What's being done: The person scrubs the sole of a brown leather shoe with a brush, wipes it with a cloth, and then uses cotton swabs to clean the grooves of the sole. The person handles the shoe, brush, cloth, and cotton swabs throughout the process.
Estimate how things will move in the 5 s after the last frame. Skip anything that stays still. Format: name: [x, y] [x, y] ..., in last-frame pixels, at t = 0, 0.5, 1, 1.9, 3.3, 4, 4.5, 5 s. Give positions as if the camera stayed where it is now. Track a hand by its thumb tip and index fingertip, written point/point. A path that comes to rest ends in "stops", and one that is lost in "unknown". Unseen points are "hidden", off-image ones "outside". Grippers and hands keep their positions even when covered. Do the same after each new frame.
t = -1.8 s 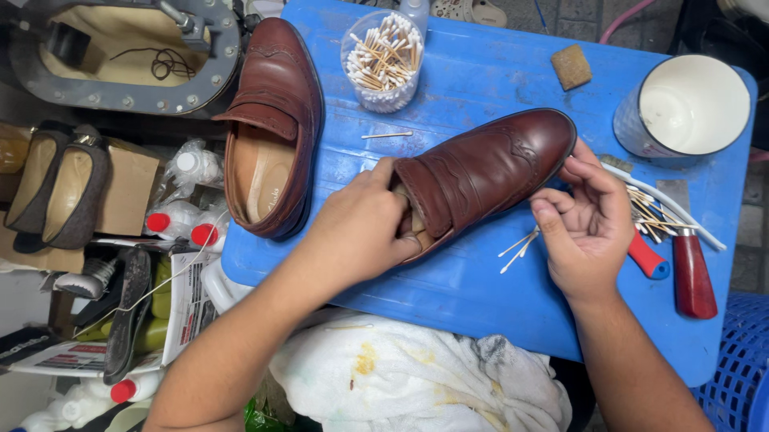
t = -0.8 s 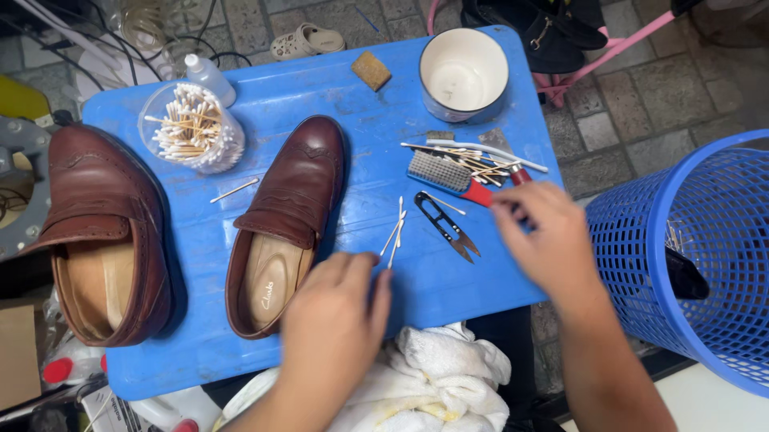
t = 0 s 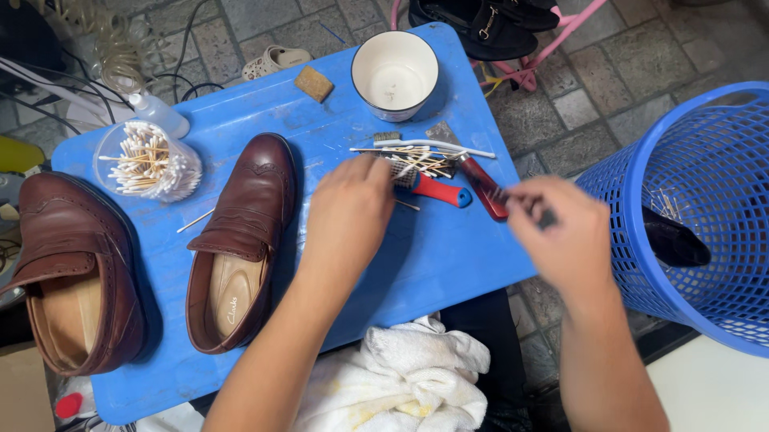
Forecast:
black thread snips: [526, 208] [460, 124] [444, 128] stops
scraper with dark red handle: [473, 176] [473, 176] [468, 171] [461, 157] [438, 249] stops
bunch of used cotton swabs: [418, 161] [418, 161] [418, 161] [432, 168] [372, 128] [333, 131] [306, 118] [306, 124]
a few loose cotton swabs: [344, 211] [328, 178] [311, 143] [311, 143] [311, 143] hidden hidden hidden
left hand: [385, 190]/[380, 183] [380, 155]/[369, 152] [385, 157]/[384, 151] [415, 159]/[411, 162] [359, 139]/[359, 130] [340, 140]/[336, 149] [308, 132]/[326, 147] [308, 135]/[326, 138]
right hand: [512, 207]/[511, 189] [484, 140]/[484, 129] [473, 199]/[490, 172] [469, 161]/[467, 144] [448, 147]/[444, 135] [432, 170]/[426, 159] [424, 180]/[419, 173] [403, 211]/[403, 188]

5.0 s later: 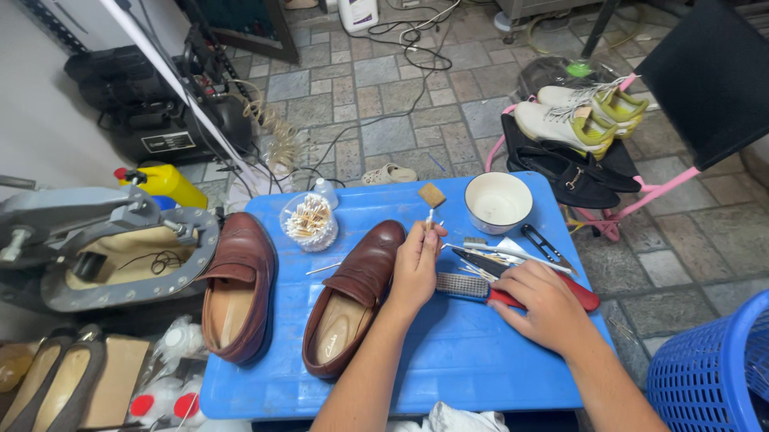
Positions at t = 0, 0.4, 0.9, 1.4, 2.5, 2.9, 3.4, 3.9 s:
wire brush with red and blue handle: [483, 289] [483, 289] [482, 291] [484, 293] [543, 192] [542, 201] stops
flat black blade: [483, 263] [483, 263] [483, 263] [483, 263] [483, 263] [483, 263] [483, 263] [500, 264]
white toothbrush: [519, 256] [519, 256] [519, 256] [519, 256] [519, 256] [519, 256] [519, 256] [497, 249]
bunch of used cotton swabs: [433, 223] [435, 229] [426, 232] [426, 232] hidden hidden [445, 267] [452, 256]
left hand: [433, 230]/[444, 236] [436, 232]/[439, 249] [406, 219]/[415, 262] [414, 226]/[418, 255] [425, 220]/[423, 225] [433, 232]/[432, 235] [436, 246]/[433, 247] [456, 271]/[437, 266]
right hand: [494, 307]/[497, 287] [492, 307]/[496, 285] [490, 308]/[492, 285] [490, 311]/[493, 293] [539, 213]/[553, 204] [542, 221]/[549, 213] [542, 249]/[546, 241] [518, 261]/[515, 249]

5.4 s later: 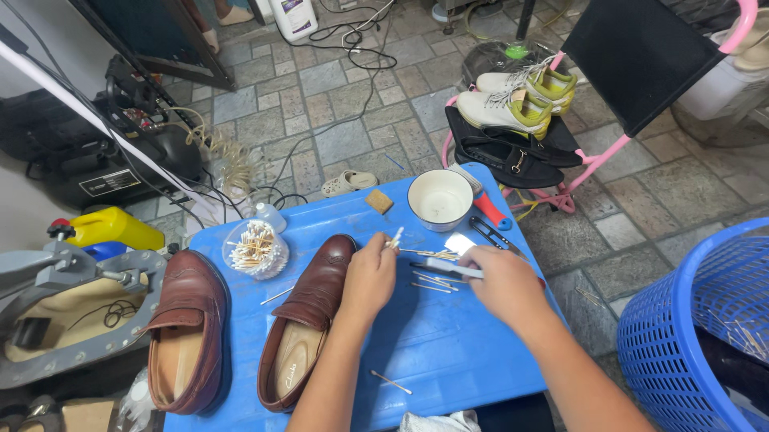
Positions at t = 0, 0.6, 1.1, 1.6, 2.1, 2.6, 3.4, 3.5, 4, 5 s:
flat black blade: [442, 271] [457, 241] [454, 245] [449, 248] [446, 248] [444, 249] [443, 264] [442, 267] [444, 271] [381, 326]
white toothbrush: [457, 269] [489, 253] [479, 256] [478, 257] [476, 255] [476, 256] [467, 268] [465, 269] [463, 274] [489, 317]
bunch of used cotton swabs: [395, 241] [440, 271] [450, 264] [444, 262] [439, 255] [411, 254] [407, 283] [404, 333] [401, 365] [422, 294]
left hand: [390, 245]/[393, 247] [439, 283]/[427, 268] [433, 275]/[430, 267] [434, 277]/[427, 272] [433, 278]/[422, 270] [406, 270]/[397, 271] [410, 296]/[396, 308] [406, 345]/[387, 343] [387, 374]/[379, 370] [425, 304]/[418, 310]
right hand: [470, 278]/[466, 266] [484, 255]/[482, 232] [480, 248]/[485, 238] [478, 247]/[480, 236] [478, 247]/[480, 237] [477, 249]/[479, 240] [476, 264]/[476, 256] [475, 267]/[476, 258] [475, 276]/[478, 259] [433, 304]/[430, 259]

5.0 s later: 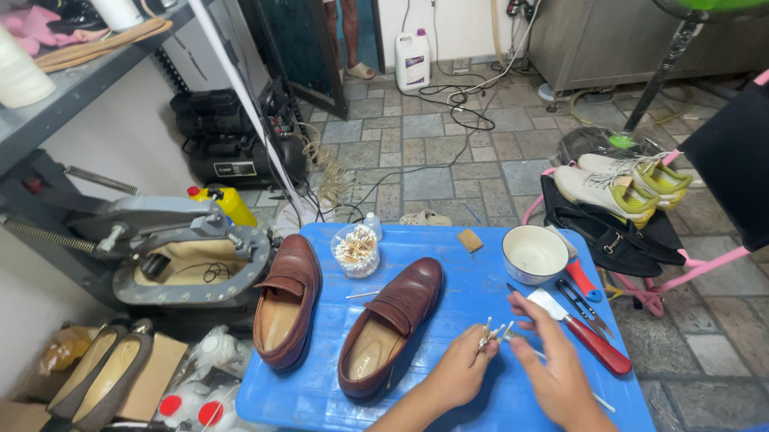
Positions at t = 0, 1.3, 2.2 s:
bunch of used cotton swabs: [494, 334] [475, 357] [456, 350]
left hand: [496, 344]/[486, 348] [490, 359]/[494, 342] [469, 356]/[469, 344]
right hand: [512, 341]/[516, 299] [461, 365]/[457, 328] [453, 381]/[456, 328]

